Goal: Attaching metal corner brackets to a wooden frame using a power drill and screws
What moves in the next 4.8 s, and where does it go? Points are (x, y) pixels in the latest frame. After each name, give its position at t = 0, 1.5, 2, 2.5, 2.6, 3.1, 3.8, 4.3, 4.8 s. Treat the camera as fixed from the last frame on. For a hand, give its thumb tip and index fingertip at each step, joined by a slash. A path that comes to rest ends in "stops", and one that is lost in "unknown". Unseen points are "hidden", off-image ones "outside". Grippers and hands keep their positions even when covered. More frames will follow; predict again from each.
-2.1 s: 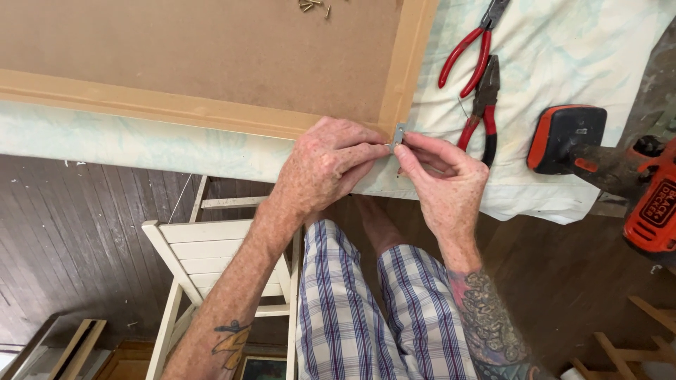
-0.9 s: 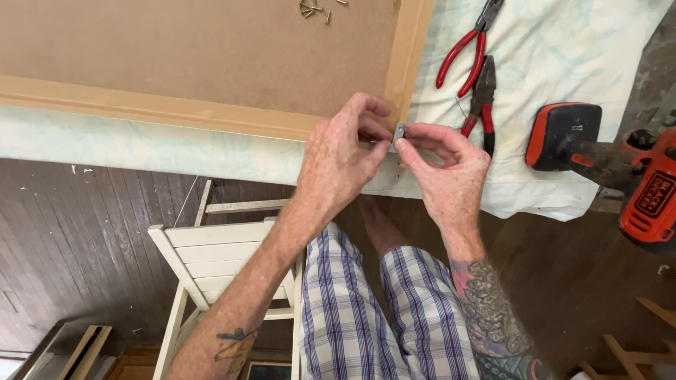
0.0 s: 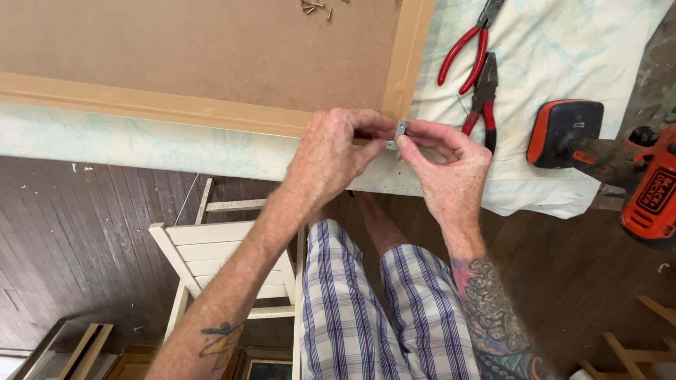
orange and black cordless drill: (621, 168) (621, 168) (621, 168) (621, 168) (621, 168) (621, 168) (621, 168) (621, 168) (541, 271)
left hand: (382, 144)/(396, 131) (385, 149)/(387, 153) (387, 149)/(388, 152) (386, 148)/(387, 151) (386, 148)/(388, 152) (374, 154)/(381, 145) (386, 159)/(386, 156) (380, 156)/(384, 156) (380, 161)/(381, 163)
right hand: (393, 138)/(408, 121) (406, 144)/(411, 129) (396, 144)/(405, 124) (406, 141)/(417, 118) (397, 141)/(412, 119) (393, 144)/(407, 125) (400, 153)/(412, 137) (574, 183)/(662, 148) (535, 235)/(531, 204)

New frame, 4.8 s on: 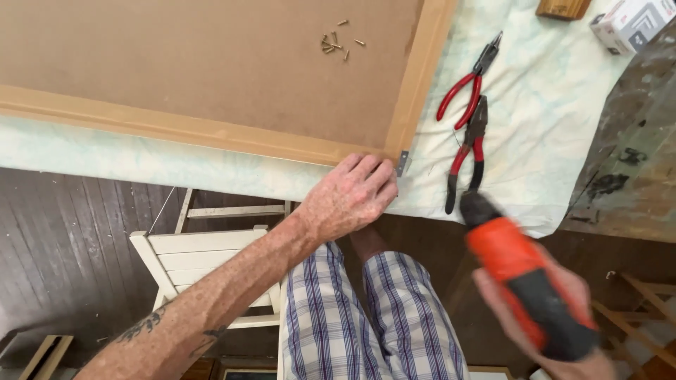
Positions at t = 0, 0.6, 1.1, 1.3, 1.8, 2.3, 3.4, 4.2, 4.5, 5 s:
orange and black cordless drill: (525, 283) (455, 262) (452, 259) (451, 256) (456, 250) (460, 241) (460, 240) (461, 237) (461, 234) (529, 296)
left hand: (385, 180)/(385, 182) (386, 182)/(384, 186) (387, 180)/(384, 187) (387, 182)/(385, 186) (389, 183)/(387, 184) (392, 182)/(387, 183) (389, 180)/(385, 182) (392, 179)/(387, 182) (392, 178)/(387, 180) (393, 189)/(398, 174)
right hand: (520, 251)/(516, 221) (443, 276)/(450, 227) (442, 274)/(446, 225) (448, 274)/(447, 222) (461, 275)/(455, 248) (471, 264)/(459, 250) (469, 261)/(458, 252) (477, 255)/(462, 242) (478, 255)/(470, 246) (534, 254)/(527, 248)

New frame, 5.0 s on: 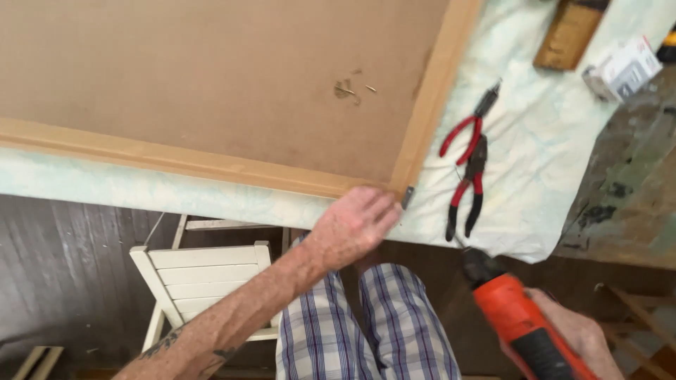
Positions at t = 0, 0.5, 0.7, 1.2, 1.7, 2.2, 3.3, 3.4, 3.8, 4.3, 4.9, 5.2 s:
orange and black cordless drill: (520, 322) (591, 231) (582, 230) (585, 229) (570, 215) stops
left hand: (391, 218)/(396, 205) (415, 208)/(402, 186) (415, 191)/(405, 186) (411, 189)/(408, 193) (378, 207)/(379, 186) (387, 205)/(388, 195) (389, 201)/(390, 200) (388, 201)/(390, 199) (387, 202)/(389, 198) (386, 203)/(390, 197) (391, 204)/(391, 200) (385, 205)/(389, 196)
right hand: (524, 282)/(516, 274) (601, 221)/(605, 218) (575, 207)/(585, 206) (570, 205)/(581, 197) (472, 252)/(474, 242) (411, 185)/(415, 176) stops

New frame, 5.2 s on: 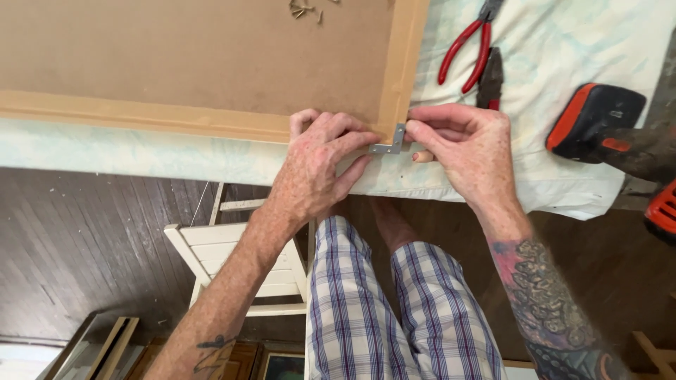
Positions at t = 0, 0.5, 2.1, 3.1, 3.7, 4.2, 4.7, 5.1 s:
orange and black cordless drill: (632, 151) (632, 151) (552, 283) (480, 291) (482, 282) (472, 280) (454, 240) (452, 228)
small brass screw: hidden hidden hidden (385, 194) (391, 185) (405, 177) (389, 162) (387, 153)
left hand: (371, 156)/(374, 144) (383, 157)/(387, 146) (359, 167)/(365, 152) (374, 193)/(384, 182) (386, 188)/(391, 177) (402, 184)/(413, 178) (384, 166)/(396, 156) (382, 160)/(393, 151)
right hand: (404, 129)/(407, 116) (406, 139)/(406, 116) (525, 244)/(558, 242) (432, 293)/(445, 288) (448, 284)/(467, 277) (434, 289)/(452, 243) (435, 260)/(437, 214) (434, 256)/(431, 202)

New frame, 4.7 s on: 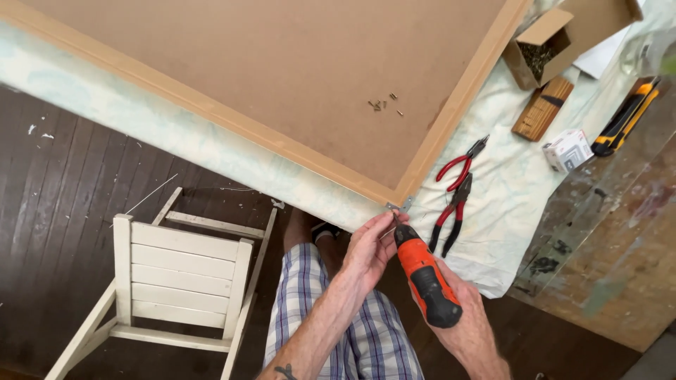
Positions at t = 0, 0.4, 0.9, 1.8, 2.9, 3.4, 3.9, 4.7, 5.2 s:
orange and black cordless drill: (426, 277) (428, 267) (425, 264) (429, 253) (428, 245) (428, 244) (424, 240) (421, 240) (464, 313)
small brass screw: (394, 213) (394, 207) (392, 207) (390, 203) (382, 197) (383, 196) (382, 195) (383, 195) hidden
left hand: (392, 215)/(398, 211) (391, 210)/(397, 207) (389, 210)/(396, 207) (379, 206)/(378, 204) (387, 201)/(379, 190) (386, 196)/(377, 191) (384, 192)/(377, 190) (382, 193)/(376, 192) (385, 188)/(384, 181)
right hand: (414, 286)/(419, 256) (417, 280)/(419, 247) (422, 277)/(418, 242) (424, 269)/(426, 257) (424, 256)/(428, 258) (425, 256)/(429, 259) (433, 256)/(431, 260) (428, 254)/(435, 255) (455, 327)/(455, 314)

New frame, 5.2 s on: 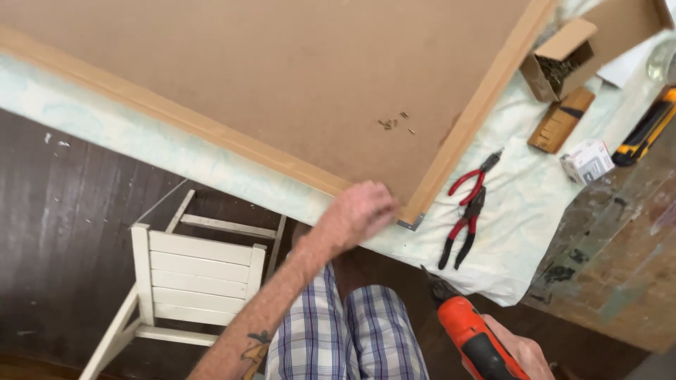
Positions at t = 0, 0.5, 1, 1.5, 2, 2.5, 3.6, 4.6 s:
orange and black cordless drill: (475, 338) (481, 366) (472, 371) (466, 323) (458, 300) (453, 292) (448, 284) (430, 291)
small brass screw: (411, 131) (412, 159) (414, 189) (416, 219) (414, 221) (416, 222) (412, 221) (418, 221)
left hand: (394, 210)/(393, 202) (402, 141)/(409, 130) (410, 146)/(411, 142) (412, 219)/(415, 213) (412, 222)/(416, 219) (414, 221)/(417, 217) (413, 226)/(415, 219) (416, 225)/(413, 221)
right hand: (466, 352)/(465, 338) (460, 368)/(467, 358) (450, 371)/(460, 344) (441, 327)/(442, 328) (434, 308)/(435, 312) (430, 300)/(441, 314) (432, 297)/(440, 279) (427, 308)/(437, 286)

